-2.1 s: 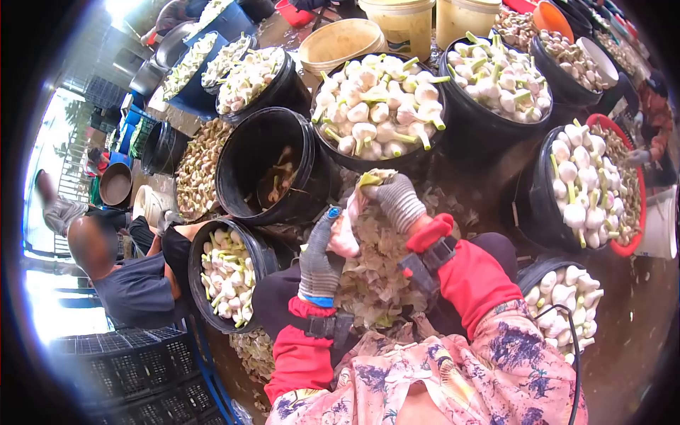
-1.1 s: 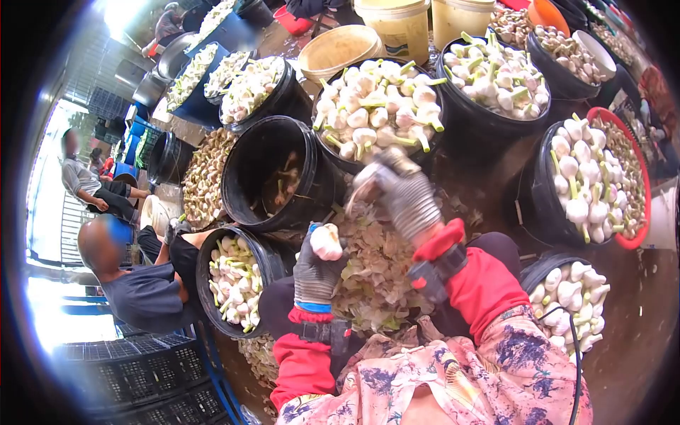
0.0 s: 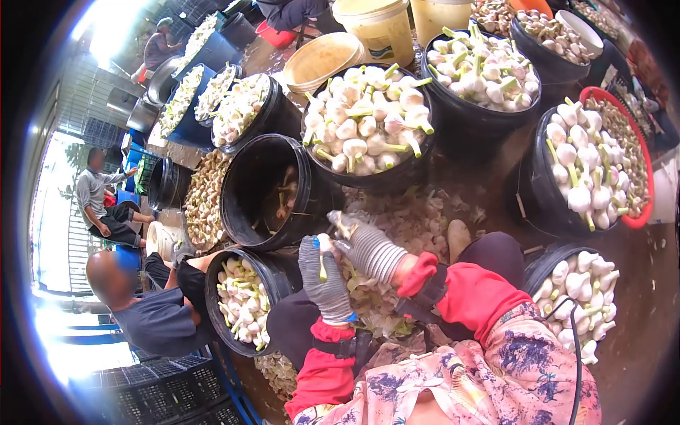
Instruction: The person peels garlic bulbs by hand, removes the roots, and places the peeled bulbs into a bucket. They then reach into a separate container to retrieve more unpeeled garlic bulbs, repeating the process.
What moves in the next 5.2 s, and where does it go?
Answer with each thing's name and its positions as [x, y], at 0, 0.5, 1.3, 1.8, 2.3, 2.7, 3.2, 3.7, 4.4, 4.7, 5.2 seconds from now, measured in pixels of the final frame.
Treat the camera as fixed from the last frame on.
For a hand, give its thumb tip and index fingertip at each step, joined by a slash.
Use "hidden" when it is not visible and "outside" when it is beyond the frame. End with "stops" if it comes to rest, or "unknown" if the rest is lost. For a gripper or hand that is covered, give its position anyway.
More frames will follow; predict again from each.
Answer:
small peeling knife: [342, 222] [354, 215] [411, 158] [397, 145] [347, 214] [347, 214] [352, 205] [362, 215] [362, 212] [366, 215] [366, 217]
garlic bulb with green stem: [323, 248] [314, 255] [322, 219] hidden hidden hidden hidden hidden hidden hidden hidden
garlic bulb with green stem: hidden hidden hidden hidden hidden [296, 168] [327, 234] [348, 238] [343, 247] [346, 254] [338, 250]
left hand: [329, 255]/[317, 240] [295, 258]/[294, 241] [306, 216]/[317, 207] [376, 144]/[384, 126] [290, 173]/[291, 172] [299, 173]/[302, 166] [337, 238]/[318, 210] [364, 254]/[340, 222] [339, 256]/[331, 236] [360, 256]/[332, 237] [320, 254]/[336, 240]
right hand: [339, 232]/[332, 217] [339, 224]/[336, 215] [391, 168]/[385, 155] [379, 157]/[374, 148] [343, 222]/[340, 216] [341, 224]/[340, 217] [336, 220]/[335, 206] [347, 231]/[341, 215] [348, 234]/[338, 218] [345, 234]/[342, 223] [347, 233]/[344, 223]

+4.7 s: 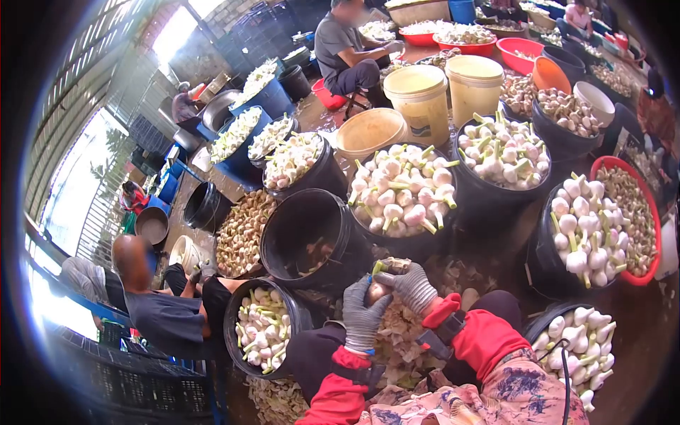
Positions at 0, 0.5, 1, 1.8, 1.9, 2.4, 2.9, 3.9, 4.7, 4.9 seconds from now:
small peeling knife: [395, 263] [396, 264] [372, 291] [366, 299] [366, 301] [376, 282] [400, 257] hidden hidden hidden
garlic bulb with green stem: [375, 291] [369, 287] [360, 295] [349, 313] [351, 312] [353, 314] [341, 312] [358, 265] [247, 311] hidden
left hand: [386, 295]/[366, 276] [354, 288]/[368, 281] [353, 286]/[362, 279] [357, 317]/[343, 299] [361, 316]/[344, 297] [360, 323]/[346, 297] [336, 310]/[337, 304] [364, 273]/[354, 258] [236, 300]/[241, 301] [233, 312]/[237, 318]
right hand: [377, 275]/[376, 268] [379, 274]/[378, 267] [359, 299]/[356, 293] [358, 311]/[354, 298] [359, 310]/[356, 298] [365, 297]/[361, 279] [380, 273]/[375, 266] [397, 321]/[395, 318] [378, 316]/[378, 315] [377, 314]/[376, 311]

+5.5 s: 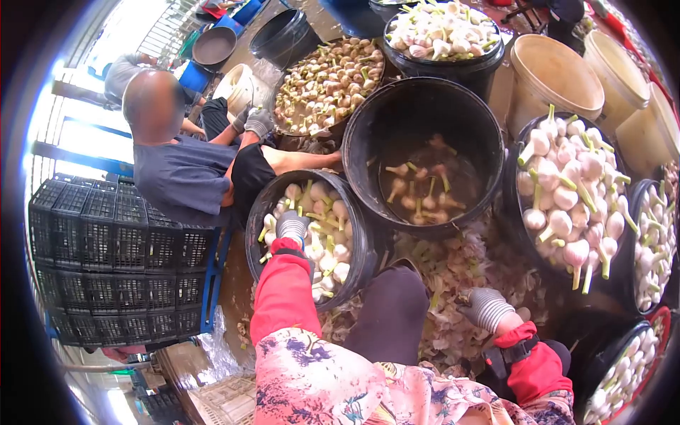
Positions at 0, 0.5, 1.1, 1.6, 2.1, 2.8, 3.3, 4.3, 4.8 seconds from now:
small peeling knife: hidden hidden hidden [531, 274] [519, 329] [518, 361] hidden hidden [474, 398]
garlic bulb with green stem: hidden hidden hidden [494, 259] [486, 345] [477, 367] [459, 363] [439, 417] [409, 385]
left hand: [302, 216]/[291, 208] [305, 168]/[297, 160] [439, 164]/[443, 157] [499, 282]/[505, 243] [489, 367]/[493, 328] [480, 374]/[487, 341] [444, 365]/[447, 340] [444, 416]/[456, 399] [394, 377]/[423, 364]
right hand: [460, 309]/[462, 300] [461, 303]/[466, 292] [478, 301]/[482, 297] [508, 285]/[514, 265] [500, 337]/[509, 314] [499, 363]/[501, 351] [474, 374]/[480, 366] [524, 353]/[531, 345] [437, 413]/[452, 383]

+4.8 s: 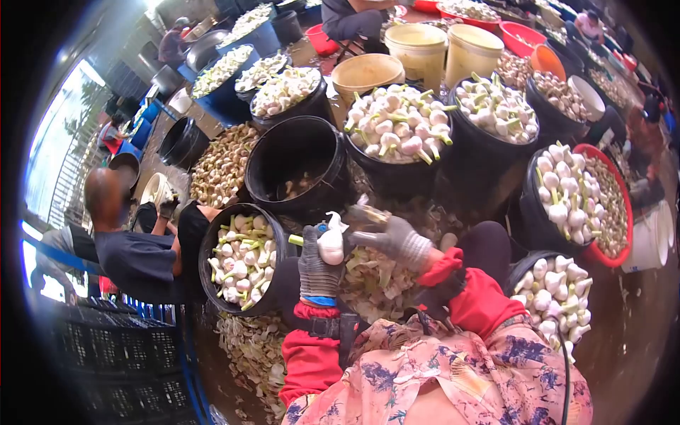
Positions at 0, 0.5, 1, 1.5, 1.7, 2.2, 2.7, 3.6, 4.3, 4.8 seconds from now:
small peeling knife: [371, 214] [368, 196] [381, 200] hidden hidden hidden hidden [397, 226] [402, 215] [394, 219]
garlic bulb with green stem: [330, 245] [344, 232] [319, 225] [329, 133] [359, 104] hidden hidden hidden hidden hidden
garlic bulb with green stem: hidden hidden hidden hidden hidden hidden hidden [384, 246] [377, 231] [368, 222]
left hand: [309, 231]/[327, 223] [351, 231]/[341, 224] [296, 217]/[318, 202] [317, 118]/[329, 124] [352, 89]/[358, 91] [316, 121]/[317, 119] [319, 163]/[318, 164] [394, 252]/[380, 226] [369, 222]/[376, 218] [350, 222]/[350, 217]
right hand: [355, 237]/[350, 217] [353, 217]/[353, 191] [385, 223]/[383, 212] [379, 229]/[374, 226] [378, 220]/[371, 220] [371, 201]/[366, 198] [370, 206]/[366, 204] [387, 238]/[385, 220] [384, 227]/[378, 225] [378, 227]/[376, 221]

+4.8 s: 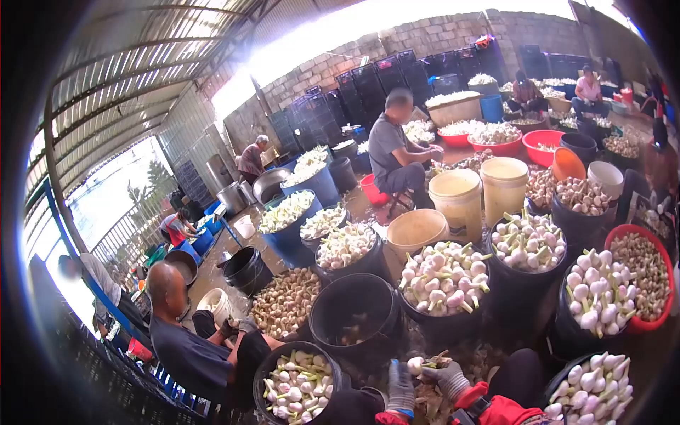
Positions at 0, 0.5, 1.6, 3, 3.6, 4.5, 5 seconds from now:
small peeling knife: [437, 362] [450, 347] [429, 354] hidden hidden [429, 333] [441, 347]
garlic bulb with green stem: [415, 365] [428, 385] [408, 369] [314, 328] hidden hidden hidden
pair of small garlic bulbs: hidden hidden hidden hidden hidden [413, 351] [426, 365]
left hand: [400, 366]/[401, 362] [423, 372]/[429, 372] [417, 370]/[414, 365] [312, 324]/[312, 319] [382, 322]/[383, 318] [421, 358]/[412, 340] [431, 371]/[424, 353]
right hand: [423, 369]/[422, 365] [438, 351]/[439, 346] [420, 364]/[418, 348] [416, 367]/[411, 366] [424, 350]/[417, 346] [418, 338]/[415, 332] [427, 355]/[428, 342]

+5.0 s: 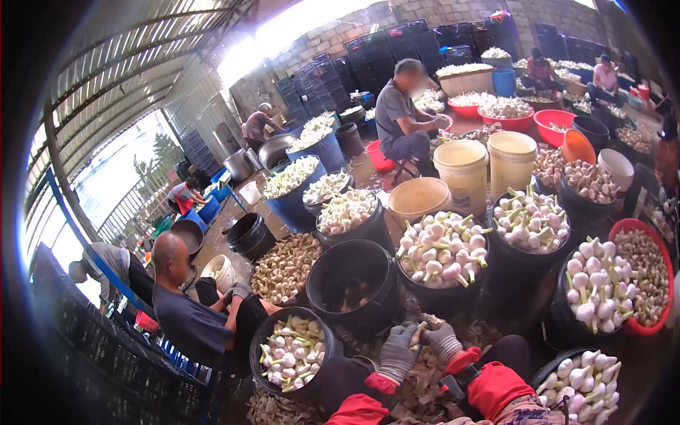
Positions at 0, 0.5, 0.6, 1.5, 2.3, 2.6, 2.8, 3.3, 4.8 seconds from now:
small peeling knife: [431, 321] [434, 324] [436, 322] [438, 316] [429, 327] [417, 328] [418, 329] [420, 312] [413, 303]
pair of small garlic bulbs: [415, 338] [421, 336] [418, 336] [410, 333] [396, 352] [401, 347] [406, 349] [382, 319] hidden
left hand: [420, 345]/[414, 326] [421, 344]/[417, 326] [421, 341]/[413, 320] [401, 323]/[405, 324] [393, 343]/[391, 329] [399, 340]/[392, 336] [403, 341]/[398, 339] [370, 305]/[379, 306] [375, 292]/[374, 290]
right hand: [417, 328]/[419, 315] [424, 331]/[426, 320] [424, 330]/[422, 321] [425, 319]/[423, 317] [424, 335]/[429, 325] [405, 340]/[409, 320] [413, 340]/[414, 320] [414, 321]/[409, 310] [410, 306]/[408, 302]

